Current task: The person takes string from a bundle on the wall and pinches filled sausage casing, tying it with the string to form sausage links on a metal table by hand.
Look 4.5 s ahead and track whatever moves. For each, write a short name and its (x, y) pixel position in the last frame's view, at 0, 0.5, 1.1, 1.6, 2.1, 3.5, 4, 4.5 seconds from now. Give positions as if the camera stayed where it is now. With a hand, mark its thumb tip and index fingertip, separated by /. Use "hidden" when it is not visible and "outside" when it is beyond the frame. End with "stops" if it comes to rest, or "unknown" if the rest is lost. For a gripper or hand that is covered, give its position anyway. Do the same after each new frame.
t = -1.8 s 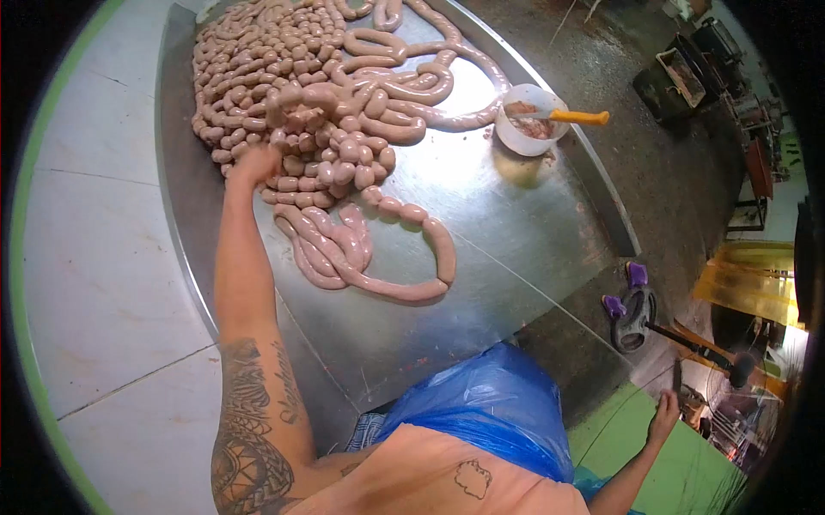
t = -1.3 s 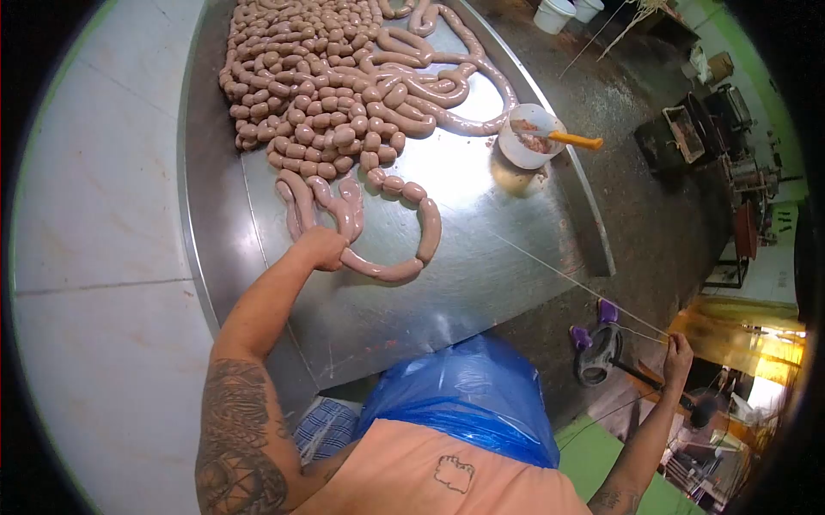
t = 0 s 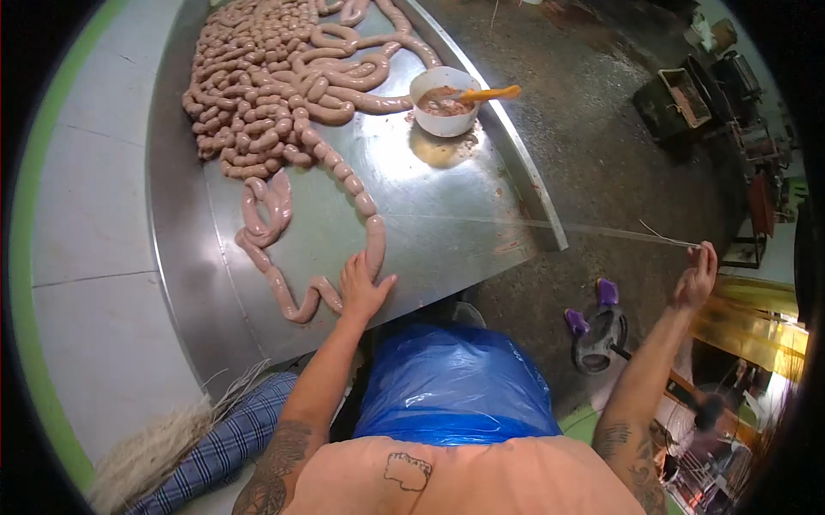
long pink sausage strand: (374, 238) (367, 222) (370, 220) (395, 237) (391, 236) (445, 241) (433, 250) (457, 253)
white tying string: (606, 232) (339, 241) (544, 258) (387, 259) (515, 256) (515, 291) (407, 263) (507, 315)
left hand: (388, 276)/(364, 251) (370, 233)/(362, 230) (374, 229)/(385, 233) (399, 252)/(391, 251) (396, 248)/(403, 258) (434, 268)/(430, 261) (437, 277)/(439, 283) (446, 285)/(444, 273)
right hand: (699, 247)/(694, 243) (380, 238)/(368, 227) (698, 285)/(700, 271) (415, 251)/(405, 242) (617, 273)/(613, 266) (518, 338)/(518, 323) (434, 258)/(425, 255) (535, 369)/(539, 354)

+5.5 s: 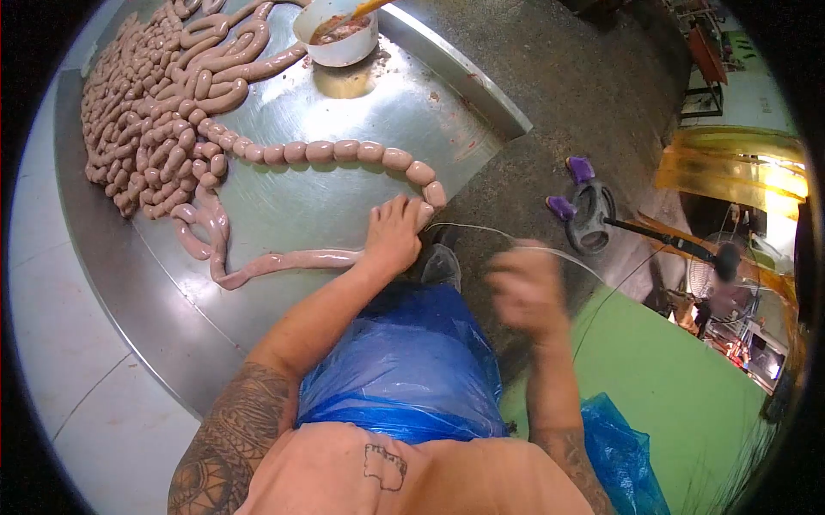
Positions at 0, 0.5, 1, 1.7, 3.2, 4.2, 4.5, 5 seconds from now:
long pink sausage strand: (433, 194) (409, 203) (314, 214) (339, 201) (364, 210) (378, 195) (393, 189) (397, 190)
white tying string: (496, 232) (408, 229) (448, 243) (285, 249) (335, 238) (353, 218) (443, 213) (367, 223)
left hand: (415, 228)/(414, 209) (419, 236)/(416, 251) (221, 306)/(271, 260) (332, 233)/(315, 221) (339, 247)/(343, 249) (361, 220)/(363, 225) (376, 209)/(382, 222) (364, 231)/(359, 224)
right hand: (506, 288)/(497, 278) (410, 217)/(396, 221) (559, 241)/(556, 233) (305, 240)/(299, 231) (328, 226)/(319, 232) (350, 199)/(332, 198) (498, 223)/(494, 217) (386, 217)/(385, 203)

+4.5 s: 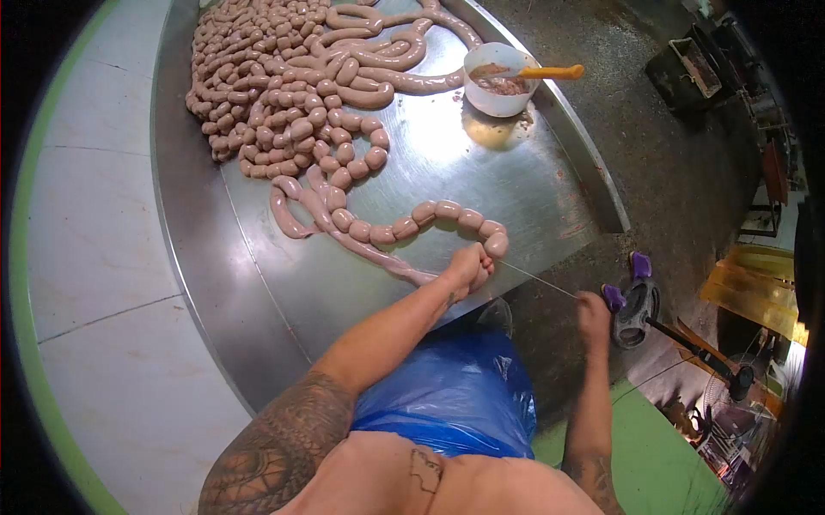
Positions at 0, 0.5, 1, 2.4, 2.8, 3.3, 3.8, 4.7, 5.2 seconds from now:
long pink sausage strand: (494, 241) (497, 243) (495, 239) (445, 235) (438, 211) stops
white tying string: (539, 279) (490, 272) (493, 282) (502, 247) hidden hidden hidden (500, 273) (488, 219)
white tying string: hidden hidden hidden hidden hidden (302, 439) (297, 470) (389, 364) (348, 334)
left hand: (491, 259)/(491, 271) (473, 274)/(470, 266) (480, 279)/(473, 286) (280, 208)/(285, 212) (281, 309)/(284, 302) (311, 428)/(309, 422) (301, 477)/(296, 474) (513, 280)/(515, 281) (495, 222)/(494, 220)
right hand: (581, 303)/(579, 297) (509, 273)/(510, 260) (505, 289)/(498, 284) (526, 271)/(526, 274) (546, 260)/(546, 261) (561, 251)/(559, 249) (555, 256)/(552, 254) (516, 282)/(510, 275) (502, 213)/(503, 209)

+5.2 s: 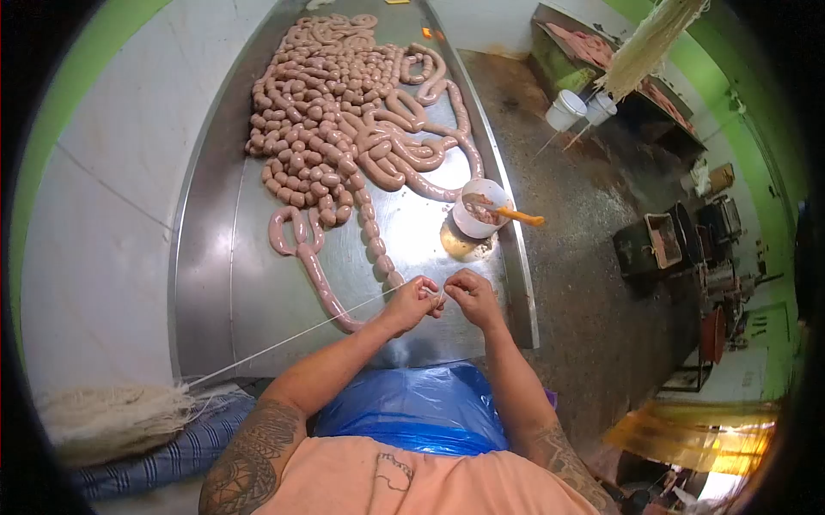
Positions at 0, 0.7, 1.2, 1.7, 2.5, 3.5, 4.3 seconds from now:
long pink sausage strand: (391, 277) (391, 277) (391, 277) (391, 277) (388, 290) (412, 306) (437, 312)
white tying string: (303, 332) (296, 348) (283, 345) (535, 382) (447, 339) (435, 318) (521, 369)
left hand: (439, 298)/(439, 297) (424, 295)/(425, 293) (433, 300)/(439, 291) (427, 253)/(420, 250) (404, 308)/(401, 314) (419, 319)/(416, 313) (432, 330)/(428, 325)
right hand: (447, 291)/(449, 290) (444, 303)/(442, 301) (435, 293)/(428, 281) (617, 419)/(616, 418) (396, 288)/(385, 281) (424, 323)/(421, 309) (571, 435)/(569, 426)

